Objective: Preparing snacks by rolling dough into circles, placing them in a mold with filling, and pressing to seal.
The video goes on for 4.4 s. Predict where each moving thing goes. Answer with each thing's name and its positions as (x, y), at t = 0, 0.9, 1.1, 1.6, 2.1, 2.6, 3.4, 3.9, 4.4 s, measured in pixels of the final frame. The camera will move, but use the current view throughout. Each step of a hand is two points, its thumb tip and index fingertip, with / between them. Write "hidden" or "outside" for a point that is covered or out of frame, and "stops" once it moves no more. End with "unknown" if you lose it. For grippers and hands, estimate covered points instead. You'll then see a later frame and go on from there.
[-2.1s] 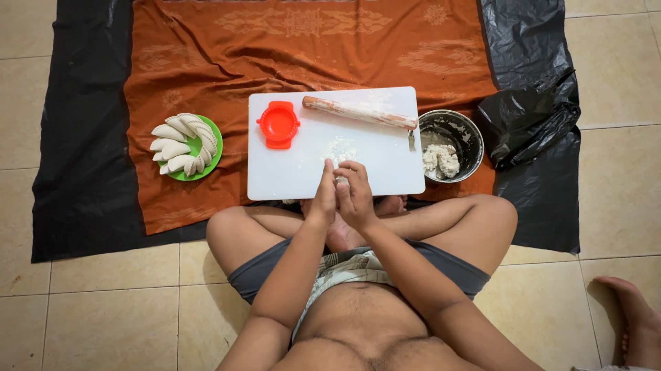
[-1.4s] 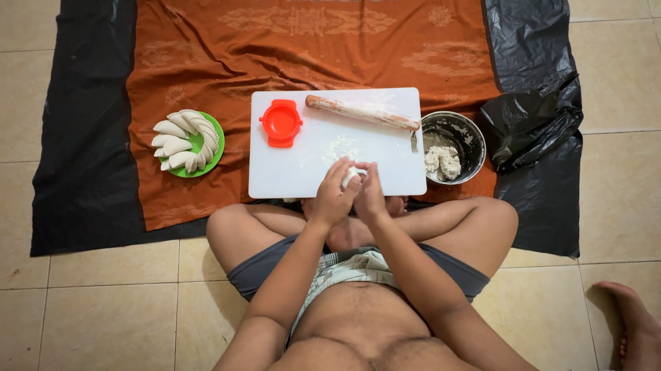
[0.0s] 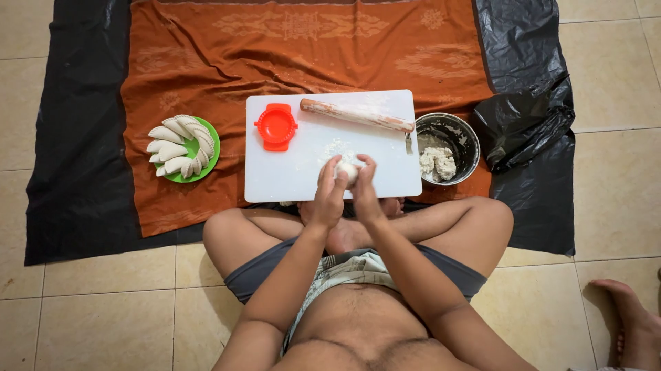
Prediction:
white dough ball: (347, 173) (364, 184) (367, 185) (318, 171) (335, 184) (357, 184) (312, 174) (327, 172) (342, 169)
left hand: (346, 171)/(342, 157) (351, 171)/(349, 166) (353, 178)/(340, 170) (324, 163)/(327, 171) (328, 160)/(344, 171) (339, 179)/(330, 175) (326, 164)/(320, 177) (330, 162)/(331, 162) (342, 170)/(333, 161)
right hand: (369, 168)/(359, 155) (352, 170)/(351, 179) (347, 178)/(363, 180) (349, 183)/(340, 163) (342, 189)/(331, 173) (344, 180)/(356, 176) (362, 176)/(341, 169) (344, 167)/(341, 173) (359, 171)/(352, 152)

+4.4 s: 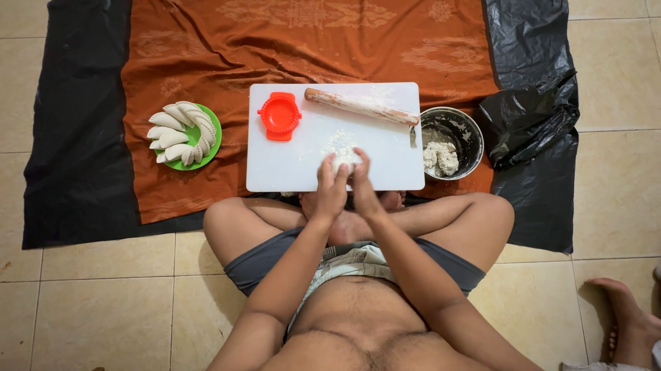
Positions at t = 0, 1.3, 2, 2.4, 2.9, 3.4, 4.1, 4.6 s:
white dough ball: (346, 163) (350, 169) (338, 180) (355, 179) (338, 168) (323, 177) (357, 183) (321, 169)
left hand: (346, 164)/(337, 155) (352, 170)/(347, 162) (331, 160)/(335, 186) (338, 158)/(348, 164) (345, 168)/(341, 160) (341, 161)/(333, 178) (353, 172)/(342, 170) (331, 159)/(331, 165)
right hand: (363, 165)/(356, 147) (363, 162)/(356, 155) (344, 185)/(334, 173) (338, 172)/(349, 171) (356, 173)/(349, 159) (345, 178)/(340, 172) (359, 166)/(360, 179) (349, 170)/(345, 167)

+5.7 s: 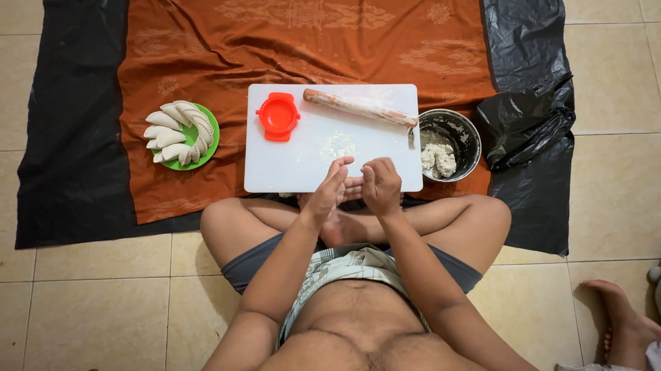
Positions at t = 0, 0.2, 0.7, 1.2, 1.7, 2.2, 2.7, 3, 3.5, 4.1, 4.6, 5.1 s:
white dough ball: (368, 173) (377, 173) (354, 177) (313, 172) (334, 172) (321, 170) (310, 168) (334, 183) (371, 173) (317, 174) (318, 182) (360, 185)
left hand: (344, 163)/(353, 158) (353, 173)/(356, 165) (360, 179)/(353, 164) (327, 158)/(318, 170) (323, 157)/(332, 162) (340, 169)/(342, 172) (322, 154)/(320, 169) (329, 156)/(333, 183) (347, 172)/(346, 166) (326, 166)/(319, 159) (329, 164)/(329, 191) (339, 175)/(340, 177)
right hand: (366, 167)/(363, 173) (363, 163)/(374, 153) (375, 159)/(370, 156) (338, 184)/(336, 173) (336, 172)/(332, 165) (352, 173)/(357, 188) (345, 179)/(334, 173) (345, 182)/(341, 161) (358, 164)/(358, 165) (361, 183)/(346, 153) (345, 198)/(335, 178) (344, 178)/(360, 174)

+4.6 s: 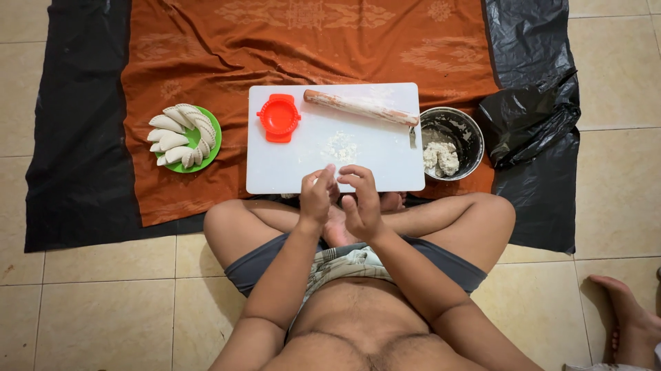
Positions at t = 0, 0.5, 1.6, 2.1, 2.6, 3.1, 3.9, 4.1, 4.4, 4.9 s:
white dough ball: (319, 182) (361, 185) (328, 182) (326, 178) (323, 175) (352, 181) (384, 175) (385, 174) (367, 169) (321, 176)
left hand: (330, 164)/(330, 191) (340, 175)/(341, 177) (321, 159)/(330, 179) (359, 182)/(355, 176) (320, 149)/(324, 172) (334, 154)/(363, 160) (293, 154)/(327, 168) (292, 153)/(325, 169) (338, 165)/(343, 154) (311, 152)/(324, 175)
right hand: (345, 198)/(336, 179) (345, 178)/(362, 173) (339, 190)/(333, 175) (368, 164)/(370, 189) (368, 178)/(342, 174) (360, 168)/(348, 164) (398, 147)/(386, 163) (399, 147)/(386, 160) (387, 156)/(382, 149) (367, 171)/(357, 158)

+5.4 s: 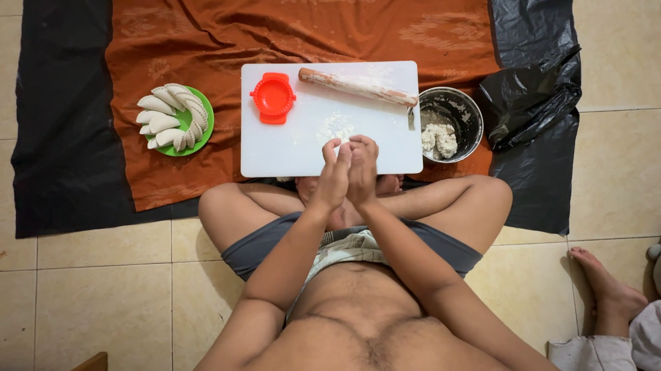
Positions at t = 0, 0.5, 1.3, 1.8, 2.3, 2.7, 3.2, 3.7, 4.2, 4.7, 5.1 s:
white dough ball: (343, 153) (359, 175) (319, 162) (350, 165) (375, 166) (389, 145) (382, 162) (345, 144) (339, 102) (357, 136) (368, 158)
left hand: (346, 143)/(339, 140) (348, 157)/(337, 143) (336, 142)/(325, 169) (341, 146)/(339, 148) (256, 126)/(233, 126) (258, 136)/(240, 134) (252, 131)/(246, 129) (344, 149)/(340, 133) (332, 74)/(343, 99) (342, 135)/(334, 132) (343, 146)/(345, 142)
right hand: (356, 151)/(344, 146) (358, 148)/(356, 170) (367, 166)/(348, 161) (343, 161)/(347, 173) (357, 160)/(369, 160) (380, 140)/(378, 147) (367, 161)/(376, 162) (366, 151)/(355, 132) (374, 85)/(368, 65) (343, 137)/(340, 142) (346, 150)/(361, 153)

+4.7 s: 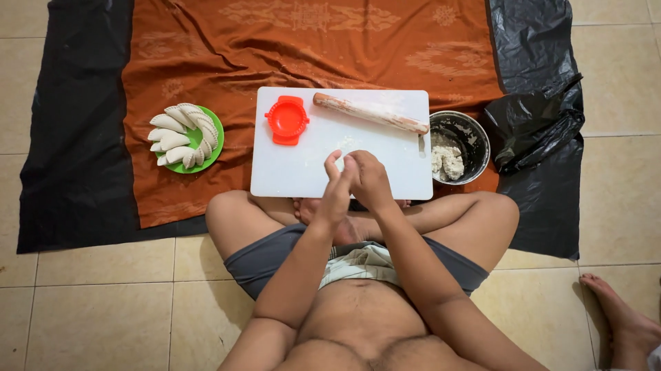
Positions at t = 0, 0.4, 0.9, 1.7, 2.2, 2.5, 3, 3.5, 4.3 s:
white dough ball: (362, 157) (372, 178) (318, 166) (320, 166) (322, 165) (320, 179) hidden hidden hidden
left hand: (349, 156)/(339, 152) (350, 166)/(350, 162) (319, 148)/(323, 162) (341, 163)/(346, 171) (329, 160)/(329, 156) (317, 157)/(319, 186) (331, 167)/(344, 178) (295, 150)/(300, 153) (307, 153)/(311, 156)
right hand: (348, 157)/(345, 162) (351, 169)/(365, 173) (347, 182)/(340, 161) (348, 172)/(352, 167) (355, 181)/(342, 155) (343, 184)/(335, 173) (337, 175)/(351, 181) (326, 141)/(335, 126) (320, 143)/(335, 122)

